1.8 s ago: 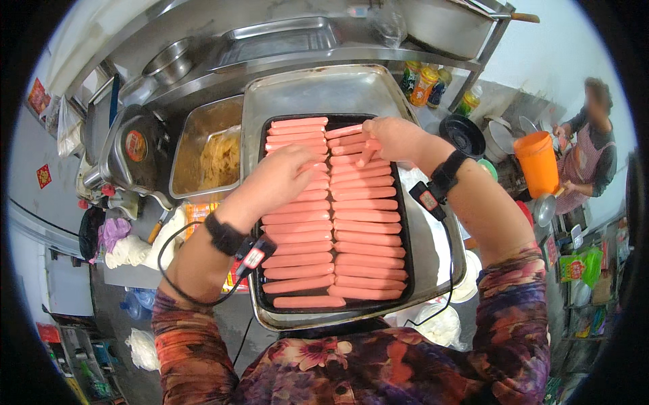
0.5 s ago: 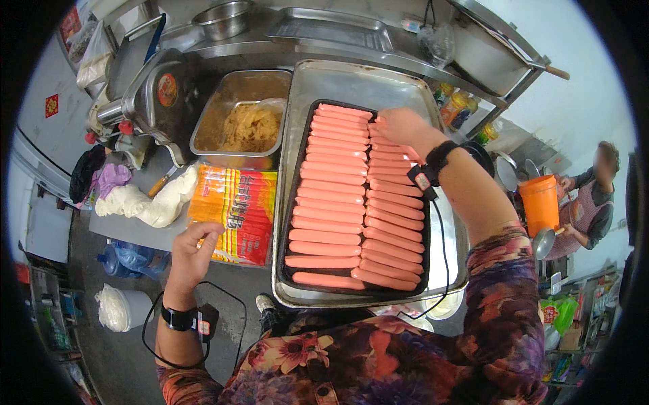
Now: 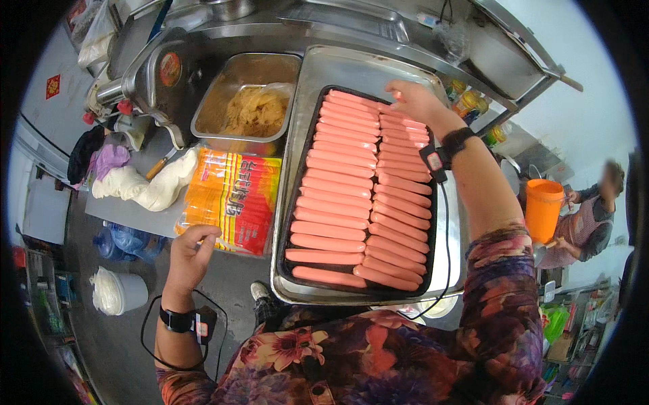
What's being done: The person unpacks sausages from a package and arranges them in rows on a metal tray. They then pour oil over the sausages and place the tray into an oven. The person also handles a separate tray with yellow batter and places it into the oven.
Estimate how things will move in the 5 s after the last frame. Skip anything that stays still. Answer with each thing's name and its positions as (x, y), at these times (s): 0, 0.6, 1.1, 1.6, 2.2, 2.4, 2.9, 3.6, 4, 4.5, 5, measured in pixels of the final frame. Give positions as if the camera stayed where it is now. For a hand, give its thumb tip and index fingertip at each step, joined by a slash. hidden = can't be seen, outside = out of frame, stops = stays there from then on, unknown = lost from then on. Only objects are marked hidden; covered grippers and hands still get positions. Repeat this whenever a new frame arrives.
long pink sausage: (396, 111) (398, 114) (407, 120) stops
short pink sausage: (410, 164) (396, 181) (397, 166) (405, 166) (405, 198) (400, 245) (369, 260) (390, 264) (397, 256) (405, 246) (234, 254)
left hand: (212, 238)/(216, 233) (208, 248)/(211, 244) (201, 252)/(204, 248) (202, 253)/(206, 249) (203, 239)/(208, 234) (206, 231)/(211, 227) (196, 225)/(202, 222) (192, 227)/(198, 223) (186, 231)/(191, 229) (199, 235)/(204, 232) (201, 237)/(204, 226)
right hand: (392, 109)/(391, 94) (408, 118)/(411, 111) (396, 177)/(394, 162) (399, 192)/(402, 174) (395, 229)/(400, 211) (391, 269)/(394, 252) (353, 274)/(360, 268) (373, 275)/(372, 270) (371, 271)/(375, 263) (315, 254)/(317, 239) (189, 264)/(187, 256)

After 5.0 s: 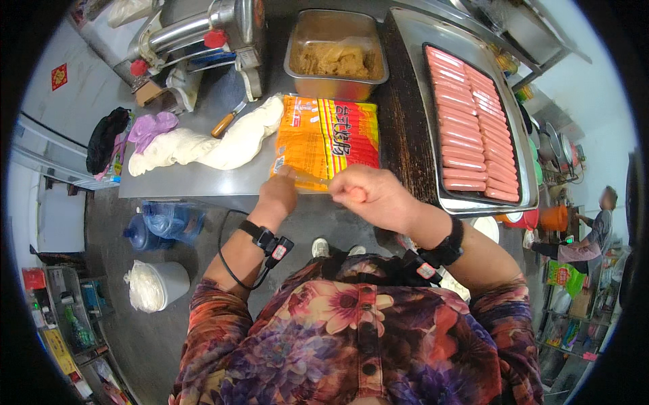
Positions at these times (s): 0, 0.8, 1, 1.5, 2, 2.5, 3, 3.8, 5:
orange and red sausage package: (327, 142) (326, 127) (324, 122) (309, 117) (301, 163) (300, 239) (295, 278) (340, 287) (524, 188)
left hand: (292, 189)/(292, 178) (291, 189)/(295, 185) (292, 179)/(298, 175) (288, 147)/(289, 140) (283, 184)/(273, 128) (280, 212)/(286, 207) (271, 232)/(282, 227) (340, 233)/(347, 252) (325, 189)/(330, 193)
right hand: (340, 199)/(337, 191) (307, 180)/(310, 166) (300, 177)/(307, 153) (349, 139)/(349, 137) (355, 149)/(353, 137) (324, 247)/(332, 220) (314, 264)/(311, 243) (344, 278)/(342, 263) (513, 181)/(513, 179)

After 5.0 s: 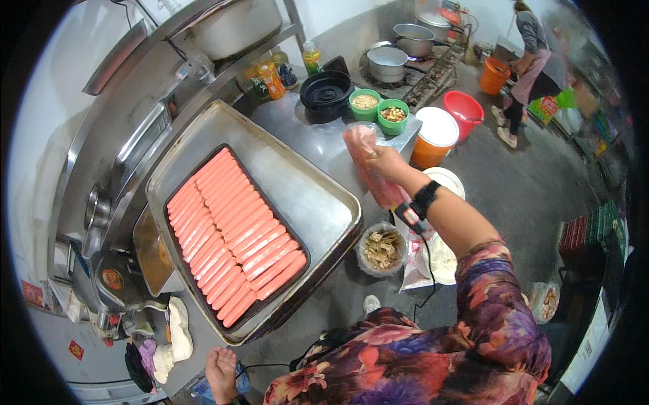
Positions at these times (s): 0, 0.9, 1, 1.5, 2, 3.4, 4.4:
orange and red sausage package: (373, 167) (319, 148) stops
left hand: (212, 351)/(217, 350) (209, 355)/(215, 350) (202, 353)/(207, 349) (155, 344)/(156, 341) (151, 368)/(151, 364) (137, 346)/(136, 341) (182, 319)/(189, 308)
right hand: (367, 164)/(369, 159) (358, 169)/(354, 161) (373, 163)/(369, 153) (455, 164)/(451, 146) (270, 208)/(264, 180) (223, 388)/(218, 382) (445, 236)/(444, 223)

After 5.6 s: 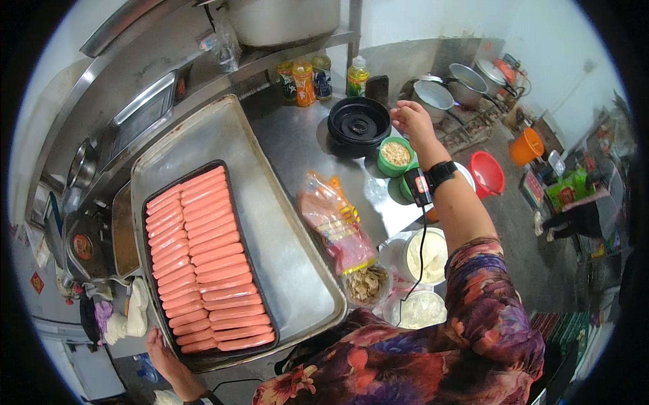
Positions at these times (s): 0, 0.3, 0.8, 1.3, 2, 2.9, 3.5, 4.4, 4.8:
oil bottle with green label: (357, 78) (357, 78) (355, 80) (315, 79) (261, 311) (275, 278) (249, 178) (240, 170) (249, 267)
left hand: (153, 339)/(153, 328) (153, 344)/(154, 335) (158, 349)/(155, 342) (160, 346)/(158, 338) (173, 346)/(168, 333) (199, 376)/(208, 346) (135, 360)/(144, 345) (144, 370)/(151, 359) (149, 367)/(157, 355)
right hand: (398, 108)/(397, 102) (372, 77)/(377, 71) (349, 70)/(357, 56) (324, 63)/(327, 49) (280, 303)/(256, 233) (292, 304)/(282, 258) (269, 172)/(243, 161) (257, 164)/(238, 153) (276, 257)/(250, 247)

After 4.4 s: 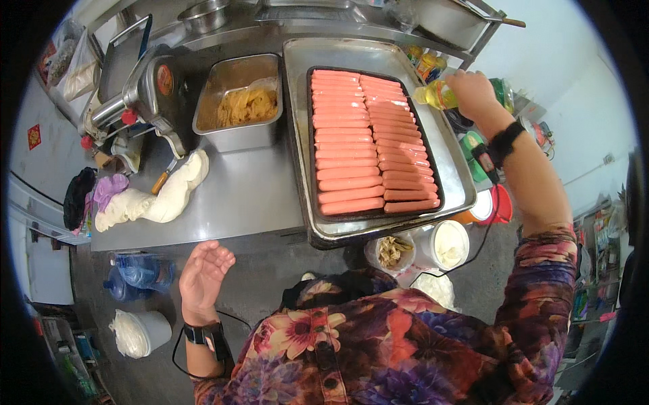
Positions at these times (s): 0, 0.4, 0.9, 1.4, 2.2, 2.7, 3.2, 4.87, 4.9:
black tray of sausages: (371, 140) (371, 140) (371, 140) (371, 140) (365, 129) (378, 138) (389, 158) outside outside
oil bottle with green label: (456, 94) (460, 145) (461, 169) (272, 148) (225, 140) (229, 136) (229, 136) hidden hidden
long pink sausage: (380, 81) (380, 81) (380, 81) (380, 81) (379, 74) (378, 80) (387, 94) hidden hidden
left hand: (195, 257)/(213, 244) (219, 250)/(239, 236) (336, 219)/(344, 188) (296, 200)/(297, 156) (236, 153)/(222, 139) (223, 165)/(217, 153) (265, 160)/(272, 158) outside outside
right hand: (464, 97)/(452, 85) (471, 148)/(458, 135) (445, 211)/(436, 158) (269, 199)/(280, 133) (374, 207)/(375, 198) (401, 221)/(400, 208) (429, 228)/(432, 223) outside outside

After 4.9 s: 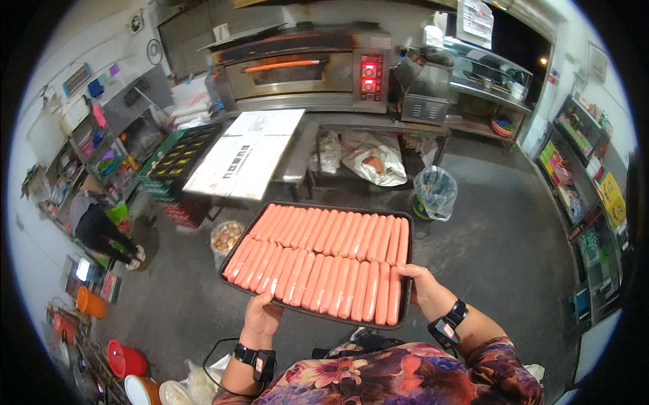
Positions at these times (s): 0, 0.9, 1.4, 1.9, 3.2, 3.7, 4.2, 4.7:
black tray of sausages: (322, 261) (371, 97) (381, 68) (364, 66) (341, 77) (325, 76) (321, 79) (317, 79)
left hand: (268, 296)/(272, 275) (334, 104)/(339, 104) (330, 80)/(334, 78) (299, 70)/(302, 72) (312, 118)/(315, 119) (315, 88)/(316, 90) (301, 90)/(303, 91) (283, 118)/(283, 120)
right hand: (397, 268)/(380, 264) (417, 107)/(407, 107) (418, 68)/(411, 70) (403, 64)/(400, 67) (371, 77)/(367, 79) (337, 87)/(335, 85) (321, 92)/(318, 96) (308, 90)/(307, 92)

